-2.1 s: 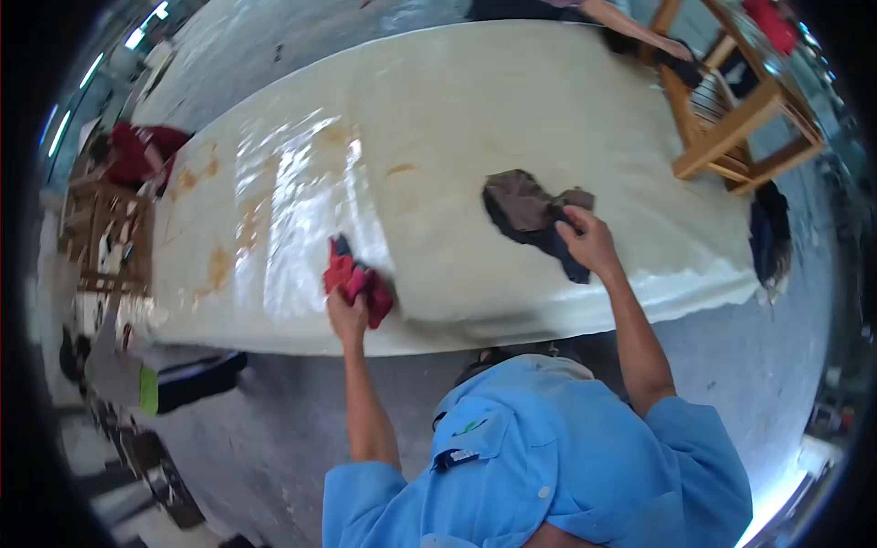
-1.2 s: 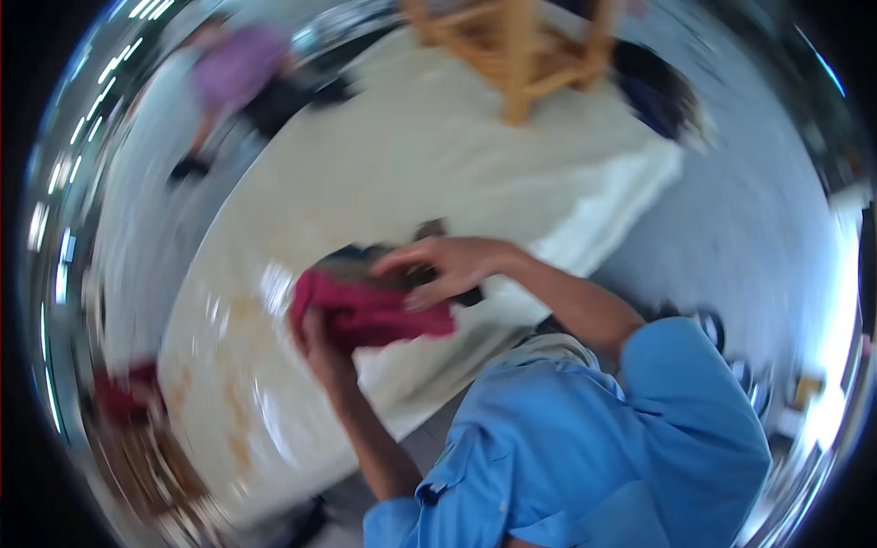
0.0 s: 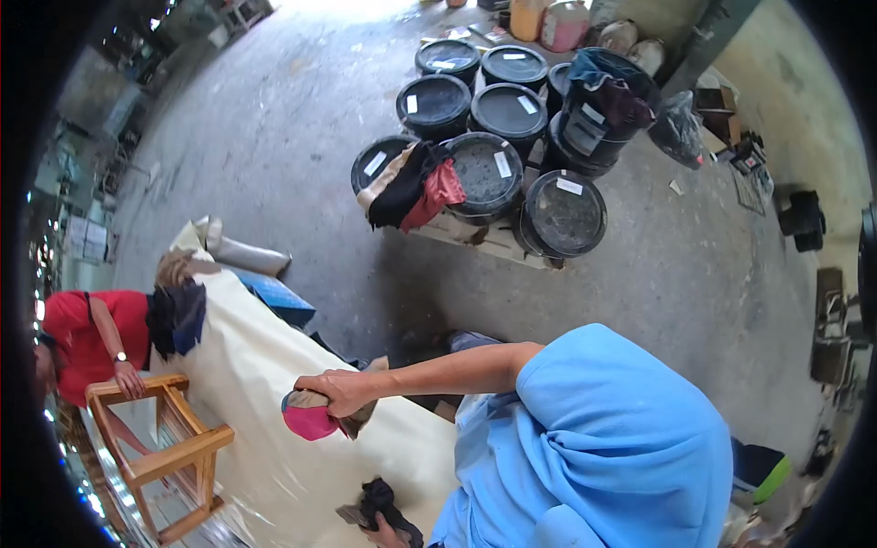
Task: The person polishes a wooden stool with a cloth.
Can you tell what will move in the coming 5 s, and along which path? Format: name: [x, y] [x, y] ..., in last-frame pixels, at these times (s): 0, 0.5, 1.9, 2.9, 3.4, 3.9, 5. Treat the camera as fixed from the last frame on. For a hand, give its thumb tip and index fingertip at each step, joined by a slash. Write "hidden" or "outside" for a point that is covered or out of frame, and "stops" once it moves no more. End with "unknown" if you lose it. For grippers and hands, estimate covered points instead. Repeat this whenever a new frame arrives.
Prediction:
red, pink and blue cloth bundle: [315, 414] [322, 469] [369, 520] outside outside outside outside
black and brown cloth: [381, 510] [398, 541] outside [605, 456] hidden hidden hidden
open black bucket: hidden hidden [548, 477] [548, 477] [548, 477] [556, 481] [612, 393]
left hand: [364, 511]/[343, 512] outside outside [624, 460]/[626, 462] [582, 473]/[587, 478] [564, 478]/[562, 479] [613, 365]/[621, 368]
right hand: [328, 410]/[300, 395] [316, 475]/[296, 462] [372, 512]/[368, 525] outside outside outside outside

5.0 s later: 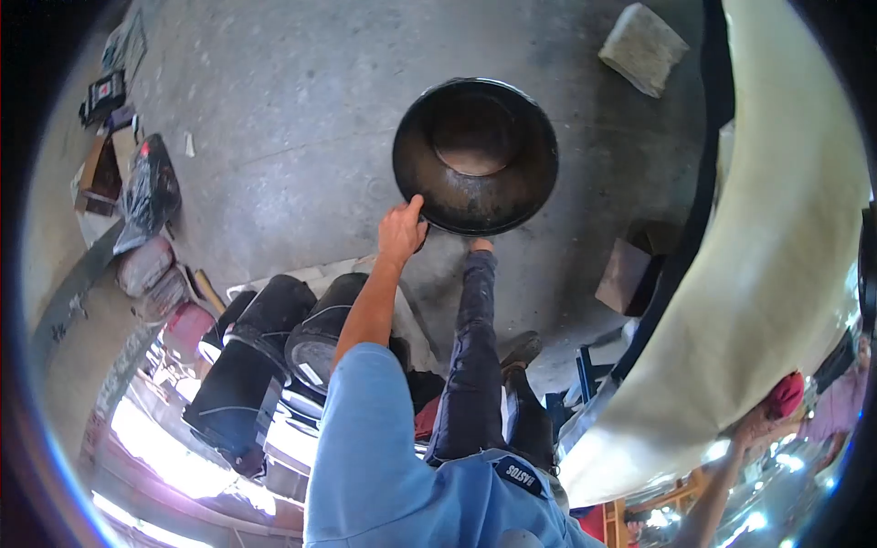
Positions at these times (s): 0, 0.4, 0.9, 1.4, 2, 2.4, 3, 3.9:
red, pink and blue cloth bundle: [781, 399] [790, 388] [780, 375] [722, 497] [682, 499] [682, 480] [666, 482] [667, 492]
black and brown cloth: hidden [365, 263] [379, 262] [659, 511] [742, 463] [749, 444] [754, 441] [748, 444]
open black bucket: [476, 155] [321, 202] [280, 260] stops
left hand: [423, 224]/[420, 204] [351, 265]/[336, 257] [347, 276]/[355, 269] [633, 540]/[662, 505] [744, 462]/[772, 457] [733, 448]/[755, 444] stops
right hand: [772, 403]/[785, 405] [783, 394]/[798, 399] [771, 379]/[792, 380] [720, 502]/[734, 505] [672, 499]/[686, 503] [677, 478]/[687, 488] [663, 484]/[673, 489] [659, 492]/[664, 498]

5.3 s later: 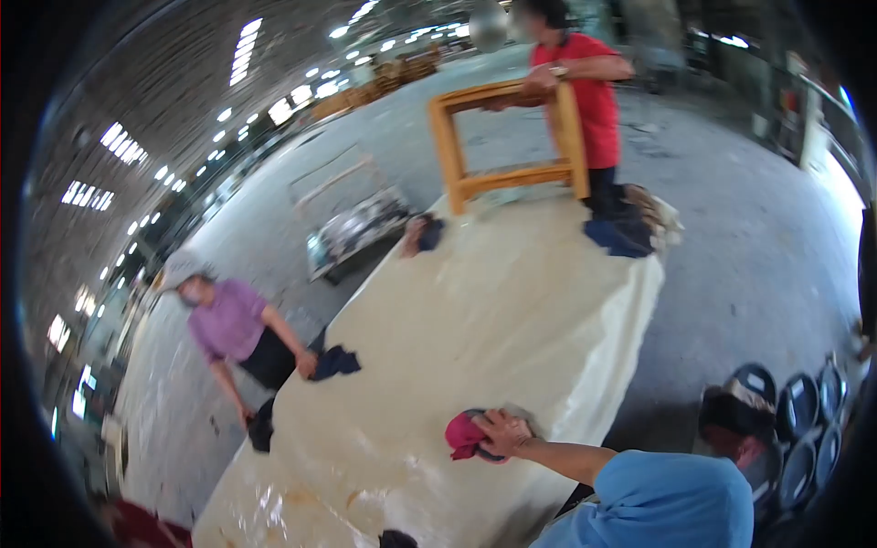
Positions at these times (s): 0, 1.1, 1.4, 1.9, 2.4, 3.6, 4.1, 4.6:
black and brown cloth: [397, 540] outside stops

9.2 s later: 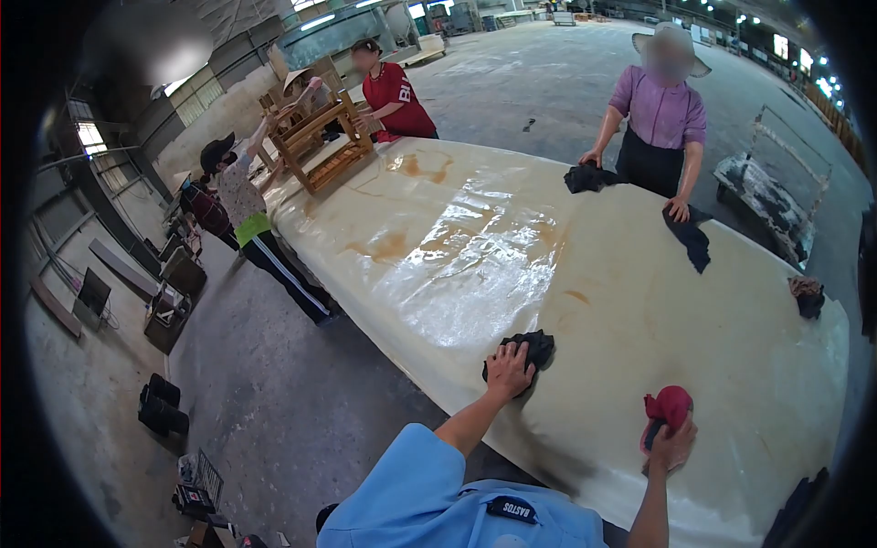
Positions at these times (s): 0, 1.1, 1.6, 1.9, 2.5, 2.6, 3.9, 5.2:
red, pink and blue cloth bundle: [667, 416] [688, 425] [681, 431] [694, 438] [693, 452] [693, 452] [710, 446] [693, 435]
right hand: [669, 429]/[691, 413] [730, 416]/[711, 415] [692, 437]/[708, 436] [750, 446]/[743, 449] [703, 439]/[701, 446] [704, 436]/[702, 442] [756, 420]/[761, 418] [703, 425]/[713, 414]

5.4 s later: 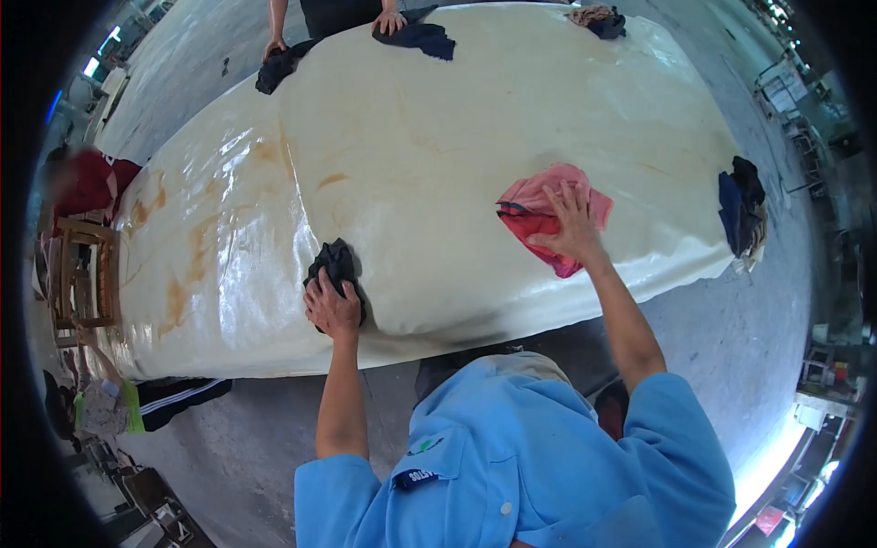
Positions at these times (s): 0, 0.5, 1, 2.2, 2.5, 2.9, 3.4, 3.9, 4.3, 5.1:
right hand: [532, 234]/[548, 189] [526, 230]/[542, 212] [532, 207]/[546, 196] [530, 209]/[545, 202] [532, 207]/[549, 200] [535, 210]/[549, 202] [532, 209]/[549, 199] [529, 211]/[545, 196] [527, 209]/[545, 201] [534, 214]/[545, 197]

